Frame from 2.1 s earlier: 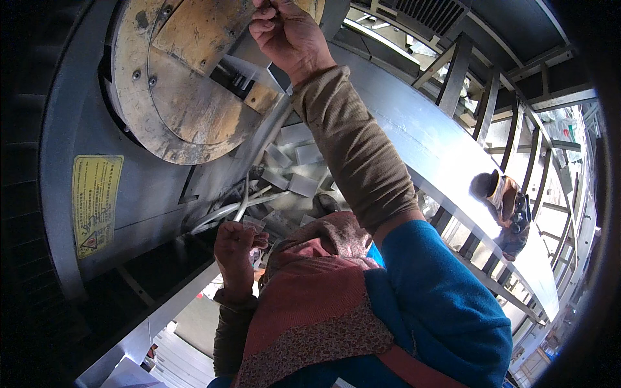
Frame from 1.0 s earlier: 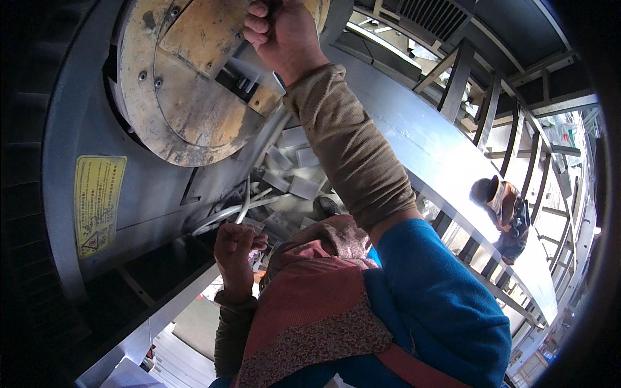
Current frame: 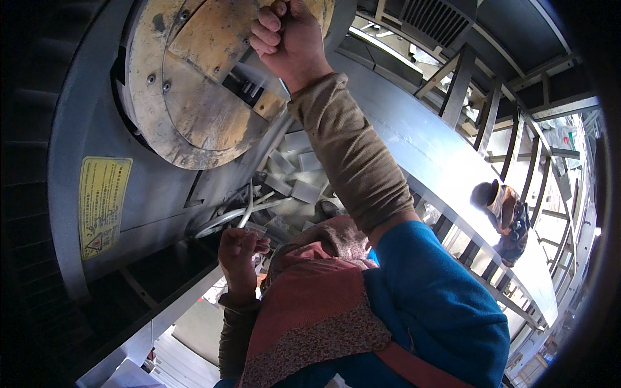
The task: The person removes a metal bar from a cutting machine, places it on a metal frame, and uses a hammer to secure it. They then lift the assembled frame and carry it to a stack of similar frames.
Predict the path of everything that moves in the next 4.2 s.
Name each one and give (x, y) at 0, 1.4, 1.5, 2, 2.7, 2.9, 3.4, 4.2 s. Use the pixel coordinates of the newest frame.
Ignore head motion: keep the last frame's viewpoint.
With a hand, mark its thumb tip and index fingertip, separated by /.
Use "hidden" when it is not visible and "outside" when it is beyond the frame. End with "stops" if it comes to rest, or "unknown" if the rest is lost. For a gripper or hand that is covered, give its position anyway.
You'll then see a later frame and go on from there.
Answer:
right hand: outside/(282, 10) outside/(286, 13) outside/(290, 14) outside/(290, 8) outside/(276, 5) outside/(278, 8) (302, 0)/(286, 20) (298, 145)/(278, 113)

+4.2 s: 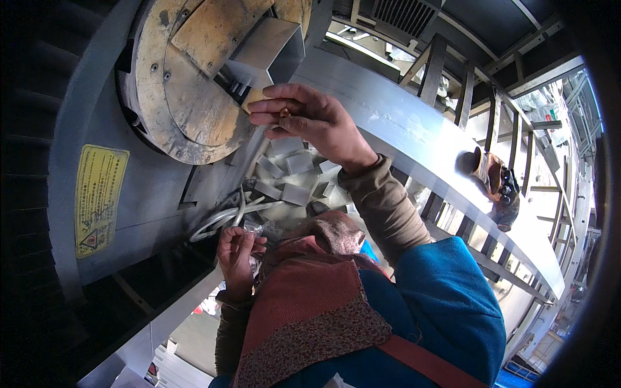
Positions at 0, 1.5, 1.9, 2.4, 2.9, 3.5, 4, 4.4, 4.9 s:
small copper nozzle: (284, 113) (384, 159) (453, 179) (466, 192) (469, 192) (467, 185) (474, 181) (463, 206) hidden
small clear plastic case: (252, 228) (272, 224) (285, 221) (305, 215) (307, 213) (311, 210) (314, 207) (308, 236) (289, 313)
left hand: (250, 234)/(246, 232) (269, 229)/(264, 227) (281, 225)/(276, 222) (299, 220)/(295, 215) (302, 216)/(297, 211) (306, 213)/(301, 209) (309, 210)/(305, 206) (301, 239)/(297, 235) (283, 316)/(281, 313)
right hand: (287, 117)/(268, 93) (382, 162)/(371, 124) (443, 179)/(447, 168) (454, 193)/(462, 182) (464, 194)/(461, 163) (464, 188)/(457, 158) (469, 183)/(461, 168) (461, 204)/(461, 192) (414, 326)/(418, 304)

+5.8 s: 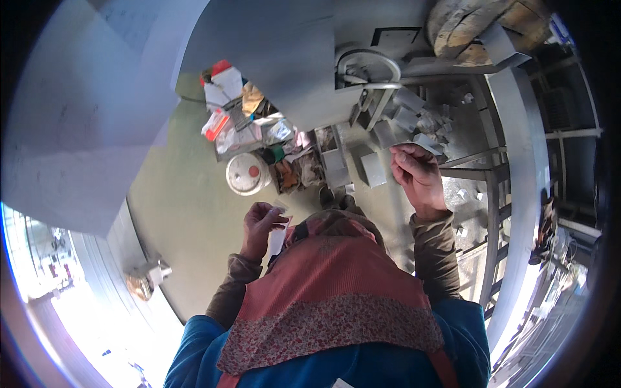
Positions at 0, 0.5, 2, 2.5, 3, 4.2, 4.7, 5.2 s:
small clear plastic case: (282, 215) (259, 249) (183, 244) (195, 255) (197, 251) hidden hidden hidden
left hand: (274, 211)/(273, 210) (249, 246)/(248, 246) (180, 246)/(182, 243) (192, 255)/(193, 252) (194, 252)/(196, 249) (160, 218)/(167, 215) (190, 230)/(198, 227) (203, 229)/(210, 225)
right hand: (401, 153)/(392, 149) (344, 177)/(333, 178) (124, 76)/(127, 74) (141, 30)/(144, 29) (140, 58)/(143, 54) (159, 227)/(156, 215) (295, 234)/(297, 232) (352, 333)/(333, 319)

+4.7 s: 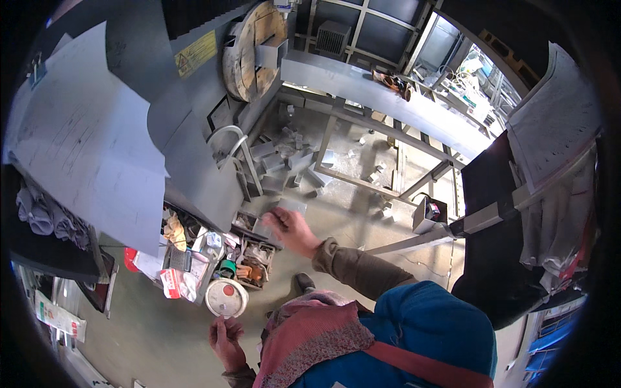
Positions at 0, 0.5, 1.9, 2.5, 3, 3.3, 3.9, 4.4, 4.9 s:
orange and grey work glove: (384, 80) (384, 80) (384, 80) (384, 80) (384, 80) (384, 80) (384, 80) (429, 94) (496, 173)
orange and grey work glove: (402, 89) (402, 89) (402, 89) (402, 89) (402, 89) (402, 89) (402, 89) (433, 97) (489, 176)
left hand: (218, 324)/(222, 318) (226, 316)/(229, 311) (467, 280)/(467, 271) (478, 180)/(473, 168) (419, 104)/(411, 97) (374, 77)/(363, 71) (389, 88)/(391, 85) (436, 95)/(434, 94) (498, 171)/(495, 170)
right hand: (266, 217)/(269, 221) (365, 216)/(353, 235) (436, 332)/(430, 329) (459, 311)/(456, 315) (476, 224)/(473, 223) (476, 183)/(473, 180) (457, 152)/(454, 150) (468, 139)/(466, 130) (503, 177)/(503, 173)

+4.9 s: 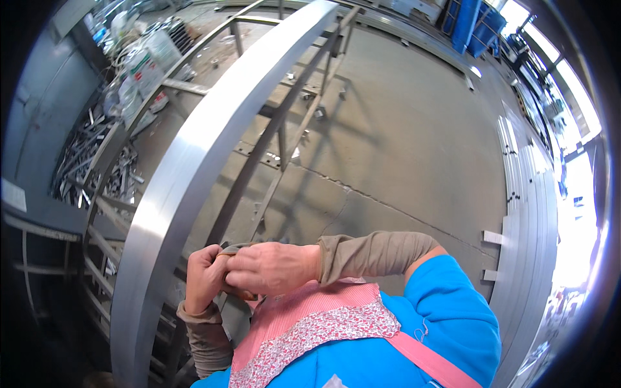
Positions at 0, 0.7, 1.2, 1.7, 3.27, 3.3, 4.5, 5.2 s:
orange and grey work glove: (233, 262) (405, 147) (418, 94) (418, 61) outside outside (362, 5) (357, 6)
orange and grey work glove: (241, 290) (377, 163) (394, 107) (399, 72) (404, 16) (403, 16) outside (382, 7)
left hand: (227, 253)/(226, 264) (405, 166)/(396, 168) (420, 115)/(414, 116) (424, 73)/(421, 73) (406, 11)/(404, 9) (404, 10)/(402, 9) outside outside/(374, 1)
right hand: (252, 285)/(240, 277) (411, 155)/(406, 143) (422, 99)/(417, 98) (421, 69)/(416, 69) outside outside (363, 8)/(359, 8) (355, 5)/(350, 6)

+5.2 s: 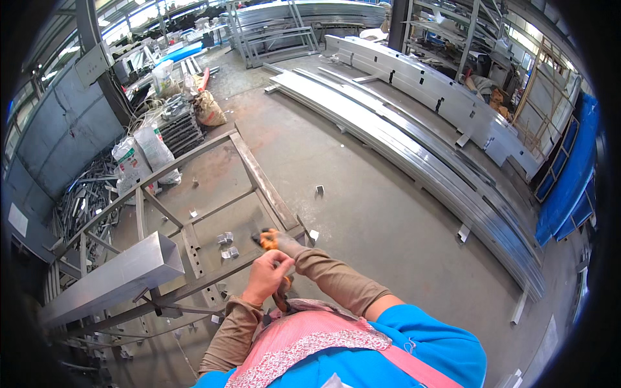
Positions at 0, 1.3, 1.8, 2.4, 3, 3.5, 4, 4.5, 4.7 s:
orange and grey work glove: (274, 242) (288, 276) (279, 295) (261, 308) (258, 313) (257, 294) (272, 294) (261, 299) (253, 301)
orange and grey work glove: (282, 293) (268, 283) (259, 293) (236, 289) (219, 292) (229, 300) (243, 300) (228, 291) (225, 292)
left hand: (288, 260)/(284, 261) (266, 292)/(262, 293) (252, 283)/(254, 282) (228, 291)/(235, 282) (211, 294)/(214, 283) (244, 295)/(240, 285) (251, 301)/(247, 290) (225, 284)/(231, 273) (216, 291)/(223, 277)
right hand: (260, 241)/(262, 234) (268, 276)/(274, 274) (263, 302)/(266, 300) (245, 318)/(247, 312) (242, 324)/(244, 319) (243, 304)/(241, 295) (259, 304)/(254, 302) (243, 300)/(244, 302) (238, 307)/(230, 303)

